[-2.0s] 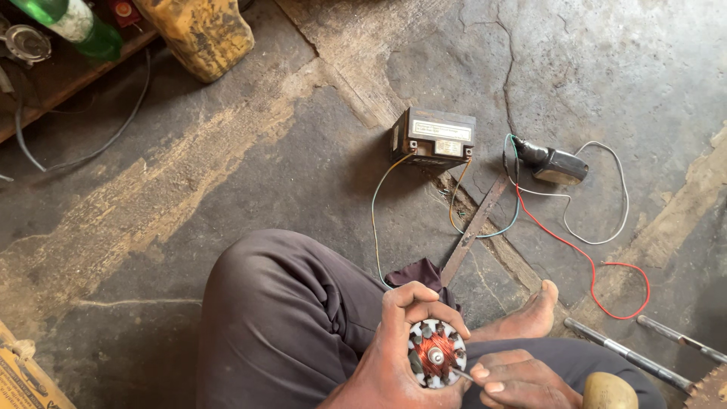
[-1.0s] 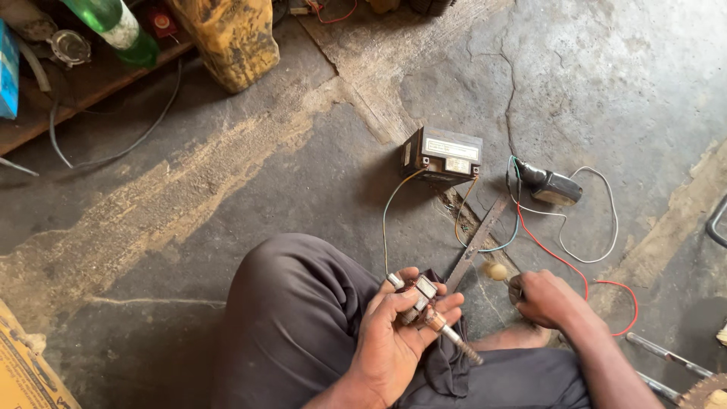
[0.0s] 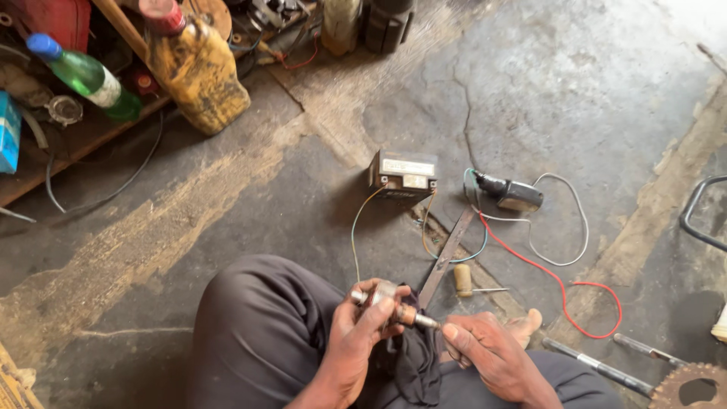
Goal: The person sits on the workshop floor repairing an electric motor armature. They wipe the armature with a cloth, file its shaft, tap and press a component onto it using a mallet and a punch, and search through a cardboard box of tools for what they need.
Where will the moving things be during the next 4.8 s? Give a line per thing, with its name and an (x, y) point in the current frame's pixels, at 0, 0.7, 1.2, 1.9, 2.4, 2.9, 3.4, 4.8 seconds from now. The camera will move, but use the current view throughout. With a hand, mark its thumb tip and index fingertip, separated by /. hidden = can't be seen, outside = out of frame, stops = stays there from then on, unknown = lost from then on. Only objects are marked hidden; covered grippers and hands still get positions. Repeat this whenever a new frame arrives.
copper-wound motor armature: (392, 307) (375, 288) (389, 306) (406, 351) (412, 356) (413, 346) (421, 380) (415, 353)
dark purple cloth: (409, 361) (409, 361) (413, 350) (412, 325) (432, 330) (462, 374) (443, 374) (446, 372)
left hand: (386, 299)/(393, 287) (403, 306)/(394, 290) (410, 331)/(389, 302) (402, 376)/(394, 344) (410, 378)/(405, 347) (421, 376)/(412, 333) outside/(427, 355) (426, 381)/(412, 333)
right hand: (448, 332)/(461, 357) (467, 298)/(478, 304) (465, 383)/(474, 385) (461, 357)/(447, 340) (488, 359)/(486, 358) (505, 385)/(491, 357) (443, 394)/(435, 389) (468, 369)/(456, 342)

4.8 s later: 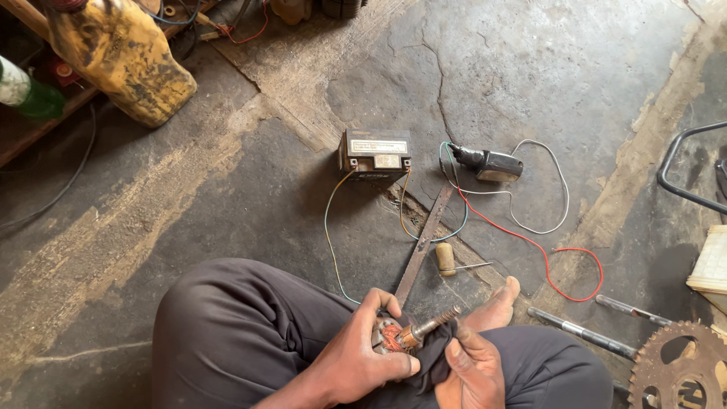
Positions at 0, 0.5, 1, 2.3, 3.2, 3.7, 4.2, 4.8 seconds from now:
copper-wound motor armature: (400, 337) (400, 343) (405, 354) (386, 359) (391, 349) (394, 344) (387, 329) (398, 358)
dark purple cloth: (432, 358) (428, 361) (440, 363) (408, 346) (413, 369) (434, 342) (448, 332) (421, 348)
left hand: (413, 366)/(396, 317) (413, 372)/(400, 325) (416, 387)/(408, 333) (382, 365)/(387, 314) (396, 353)/(408, 325) (394, 349)/(390, 300) (390, 340)/(378, 289) (404, 388)/(406, 337)
right hand: (456, 345)/(443, 319) (446, 348)/(440, 327) (441, 356)/(430, 334) (402, 385)/(417, 384) (417, 351)/(423, 359) (459, 368)/(453, 347) (500, 349)/(503, 322) (433, 358)/(424, 343)

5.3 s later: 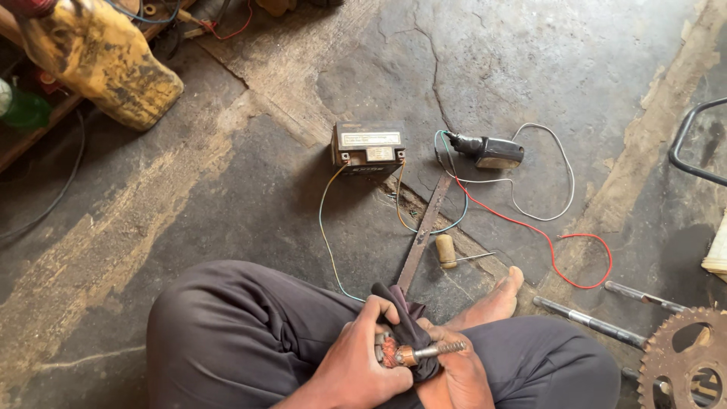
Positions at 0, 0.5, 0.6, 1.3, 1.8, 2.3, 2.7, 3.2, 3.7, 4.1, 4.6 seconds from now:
copper-wound motor armature: (396, 353) (360, 312) (348, 318) (392, 318) (426, 353) (430, 353) (428, 357) (426, 365) (435, 368) stops
thin metal pick with tan mallet-like handle: (446, 251) (446, 251) (446, 251) (522, 263) (550, 368) (544, 369) (538, 362) (540, 366) (542, 352) (542, 359) (555, 365)
dark purple cloth: (411, 327) (389, 307) stops
left hand: (403, 374)/(391, 323) (382, 323)/(365, 299) (365, 308)/(354, 285) (424, 340)/(410, 309) (453, 366)/(437, 360) (457, 366)/(441, 364) (452, 370)/(446, 363) (456, 377)/(433, 379) (458, 386)/(437, 381) (451, 397)/(434, 393) (453, 399)/(433, 394)
right hand: (448, 349)/(418, 332) (410, 365)/(388, 337) (448, 321)/(432, 297) (496, 267)/(496, 265) (494, 378)/(503, 364) (476, 363)/(483, 364) (476, 362)/(483, 360) (476, 371)/(486, 368) (474, 367)/(486, 366) (476, 370)/(486, 369) (483, 371)/(495, 368)

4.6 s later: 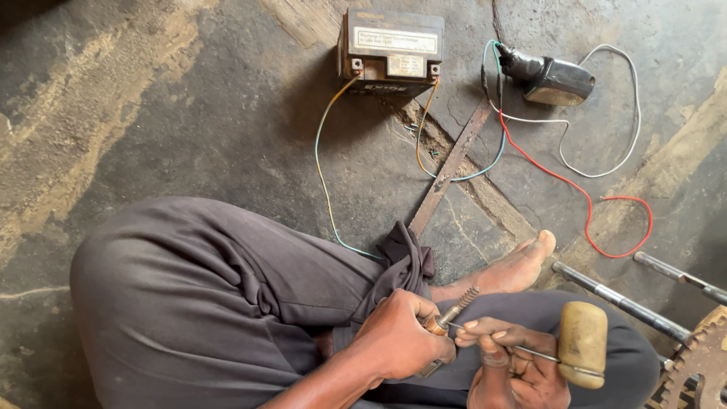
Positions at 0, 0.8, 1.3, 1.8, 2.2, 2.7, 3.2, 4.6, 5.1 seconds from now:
copper-wound motor armature: (440, 325) (442, 332) (437, 326) (424, 319) (419, 318) (419, 325) (417, 322) (421, 320) (420, 317)
thin metal pick with tan mallet-like handle: (582, 345) (462, 366) (449, 348) (472, 406) (547, 356) (548, 349) (545, 366) (549, 356) (545, 340)
left hand: (450, 357)/(429, 349) (462, 336)/(442, 321) (465, 336)/(439, 318) (461, 334)/(432, 315) (443, 328)/(430, 314) (445, 338)/(427, 324) (446, 334)/(427, 321) stops
right hand: (489, 333)/(502, 331) (479, 379)/(466, 359) (454, 375)/(464, 371) (452, 362)/(456, 361) (466, 343)/(478, 340) (462, 342)/(479, 339) (459, 344)/(475, 342) (460, 342)/(481, 340) (458, 329)/(479, 329)

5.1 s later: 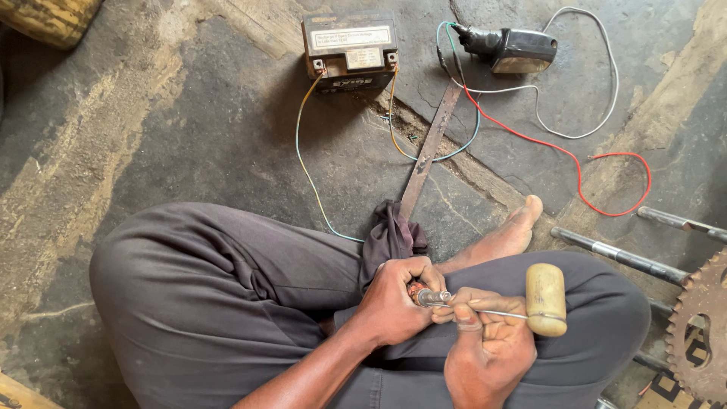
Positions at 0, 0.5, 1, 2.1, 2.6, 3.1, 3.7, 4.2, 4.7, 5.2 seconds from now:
copper-wound motor armature: (424, 295) (423, 294) (428, 294) (436, 296) (434, 296) (438, 300) (435, 297) (437, 316) stops
thin metal pick with tan mallet-like handle: (545, 301) (579, 311) (580, 345) (561, 358) (565, 354) (600, 357) (581, 364) (572, 366) (463, 342) (466, 345)
left hand: (451, 307)/(432, 298) (449, 312)/(435, 300) (451, 305)/(436, 297) (454, 306)/(433, 296) (454, 301)/(433, 295) (458, 304)/(434, 291) (450, 325)/(437, 286) (448, 327)/(440, 303) (446, 330)/(438, 300) (440, 326)/(434, 298)
right hand: (459, 302)/(481, 300) (487, 291)/(508, 291) (466, 332)/(480, 322) (468, 332)/(476, 322) (476, 332)/(486, 323) (500, 330)/(510, 328) (480, 332)/(484, 319) (471, 340)/(482, 333) (460, 360)/(477, 352) (469, 361)/(474, 346)

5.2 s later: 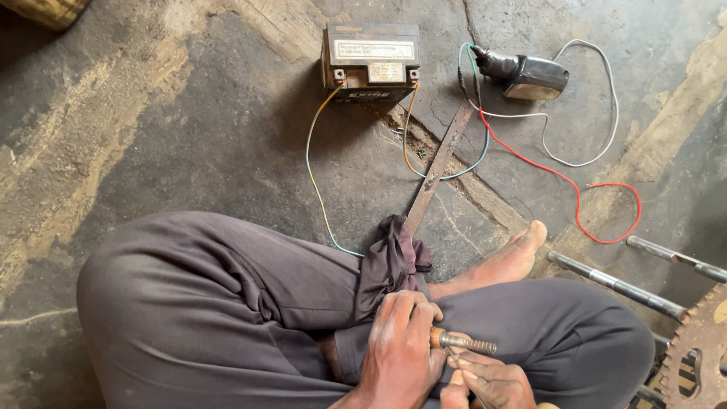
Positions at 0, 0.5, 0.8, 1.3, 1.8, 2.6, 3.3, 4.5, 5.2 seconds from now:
copper-wound motor armature: (440, 337) (441, 336) (441, 337) (442, 335) (441, 333) (450, 326) stops
thin metal pick with tan mallet-like handle: (457, 361) (474, 390) (478, 393) (483, 399) (479, 399) (542, 406) stops
left hand: (437, 343)/(434, 316) (437, 342)/(435, 317) (441, 344)/(436, 318) (434, 344)/(435, 316) (435, 343)/(435, 317) (436, 321)/(434, 308) stops
right hand: (460, 378)/(466, 363) (452, 362)/(462, 362) (455, 371)/(469, 373) (453, 371)/(466, 373) (454, 367)/(467, 368) (465, 362)/(480, 360) (466, 361)/(476, 352) (457, 359)/(464, 350) (469, 355)/(479, 356)

